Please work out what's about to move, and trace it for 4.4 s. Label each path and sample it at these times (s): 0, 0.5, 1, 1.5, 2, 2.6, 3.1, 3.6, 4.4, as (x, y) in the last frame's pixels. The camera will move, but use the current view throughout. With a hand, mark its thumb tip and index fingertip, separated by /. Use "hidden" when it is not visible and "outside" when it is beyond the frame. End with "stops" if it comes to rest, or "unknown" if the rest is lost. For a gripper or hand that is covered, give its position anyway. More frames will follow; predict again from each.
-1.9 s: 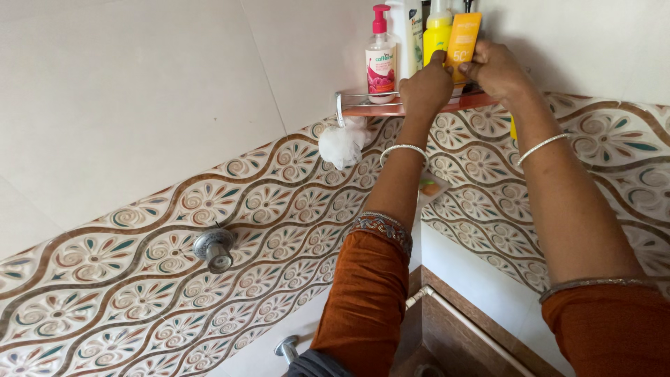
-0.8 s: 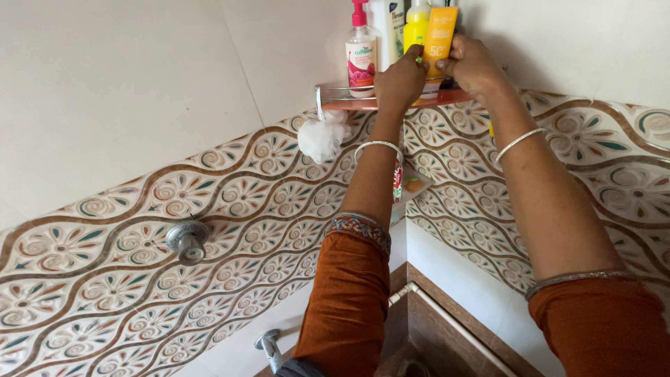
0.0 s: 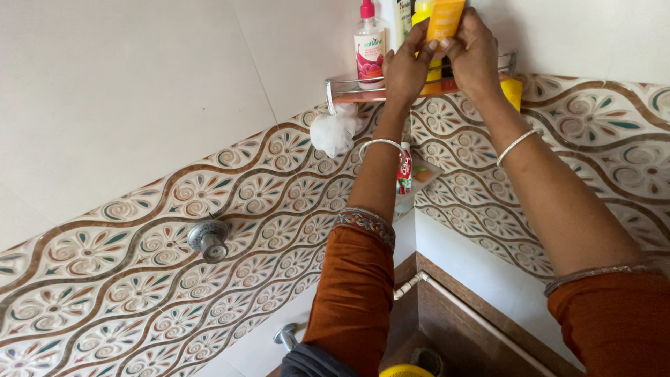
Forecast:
orange sunscreen tube: (443, 23) (418, 77) (399, 264) (401, 341) outside outside outside outside outside
left hand: (436, 41)/(427, 19) (408, 98)/(401, 71) (391, 277)/(390, 264) (392, 349)/(391, 340) outside/(394, 376) outside outside outside outside
right hand: (442, 37)/(445, 22) (419, 90)/(422, 75) (396, 274)/(395, 261) (399, 347)/(399, 337) outside/(403, 374) outside outside outside outside

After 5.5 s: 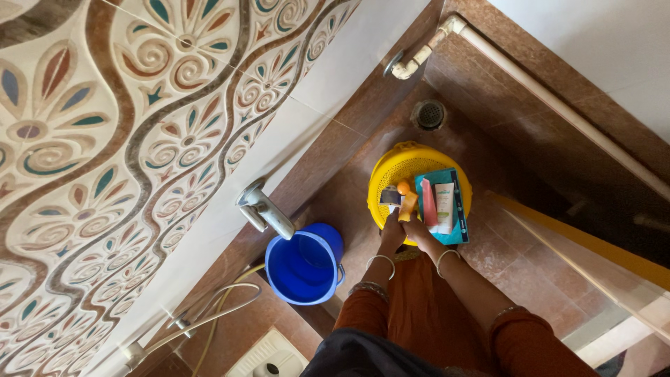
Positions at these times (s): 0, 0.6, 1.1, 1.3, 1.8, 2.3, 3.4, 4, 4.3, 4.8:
left hand: (406, 219)/(400, 204) (408, 214)/(401, 204) (415, 219)/(418, 214) (419, 225)/(420, 220) (412, 184)/(424, 154) unknown
right hand: (397, 220)/(410, 204) (398, 215)/(411, 199) (398, 215)/(414, 196) (400, 225)/(410, 204) (404, 184)/(398, 149) unknown

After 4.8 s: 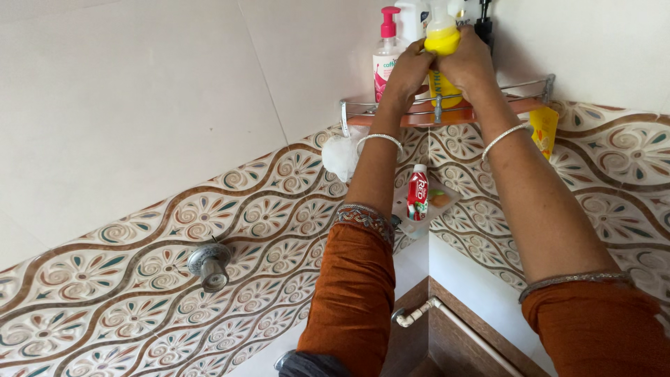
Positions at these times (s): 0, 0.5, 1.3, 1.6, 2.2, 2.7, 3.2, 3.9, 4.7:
yellow pump bottle: (445, 65) (444, 56) (447, 38) (452, 38) (430, 230) (416, 320) (415, 361) outside outside
left hand: (433, 53)/(432, 41) (441, 44)/(439, 44) (455, 54)/(445, 17) (458, 61)/(440, 11) (440, 257)/(416, 199) (428, 339)/(408, 305) outside/(408, 349) outside outside
right hand: (431, 62)/(454, 35) (432, 51)/(453, 17) (434, 49)/(459, 6) (435, 50)/(468, 8) (407, 236)/(445, 203) (407, 328)/(422, 299) (410, 375)/(419, 344) outside/(423, 372) outside

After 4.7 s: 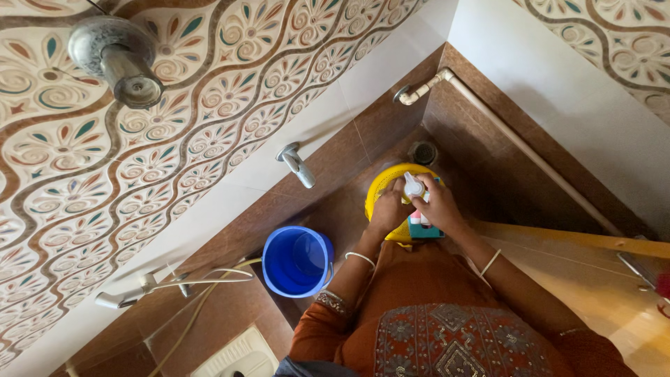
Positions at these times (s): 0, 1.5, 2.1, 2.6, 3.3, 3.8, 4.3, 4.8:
yellow pump bottle: (415, 191) (404, 173) (401, 174) (401, 174) (402, 172) (408, 178) (419, 190) (419, 190)
left hand: (417, 205)/(406, 180) (406, 180)/(399, 165) (409, 185)/(401, 174) (404, 181)/(395, 169) (404, 176)/(396, 160) (421, 129)/(407, 99) outside unknown
right hand: (410, 196)/(416, 177) (401, 175)/(404, 161) (404, 180)/(404, 168) (396, 171)/(399, 160) (398, 170)/(401, 158) (411, 118)/(407, 110) outside unknown

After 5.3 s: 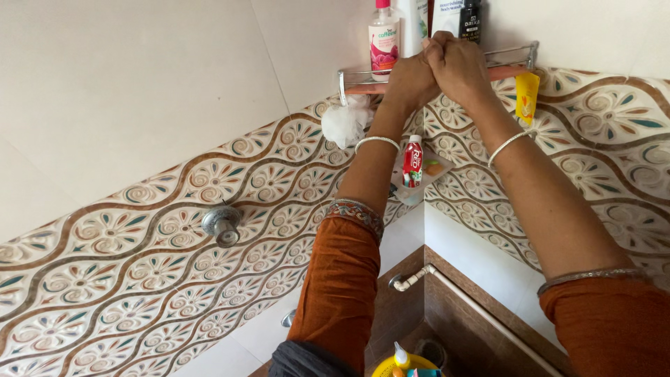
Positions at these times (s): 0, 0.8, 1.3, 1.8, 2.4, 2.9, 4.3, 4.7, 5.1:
left hand: (441, 70)/(437, 66) (441, 63)/(444, 35) (455, 63)/(448, 20) (456, 61)/(457, 26) (462, 49)/(455, 36) (461, 48)/(455, 38) (456, 44)/(453, 31) (462, 44)/(460, 19) (470, 38)/(464, 8)
right hand: (433, 38)/(435, 57) (477, 50)/(506, 21) (471, 63)/(492, 36) (466, 58)/(479, 41) (460, 59)/(473, 47) (461, 60)/(469, 51) (459, 56)/(462, 43) (467, 51)/(467, 38) (468, 43)/(478, 20)

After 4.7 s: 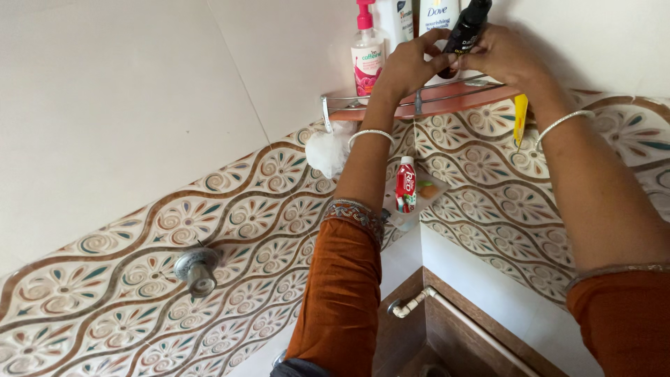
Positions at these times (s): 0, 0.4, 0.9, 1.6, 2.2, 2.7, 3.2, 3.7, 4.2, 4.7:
black pump bottle: (463, 38) (463, 28) (451, 71) (426, 307) (418, 346) outside outside outside outside outside
left hand: (452, 58)/(448, 33) (461, 53)/(451, 21) (442, 101)/(432, 66) (428, 327)/(421, 302) (425, 364)/(418, 339) outside outside outside outside outside
right hand: (458, 65)/(456, 52) (457, 58)/(467, 32) (441, 101)/(451, 73) (426, 326)/(424, 301) (428, 367)/(425, 343) outside/(415, 367) outside outside outside outside

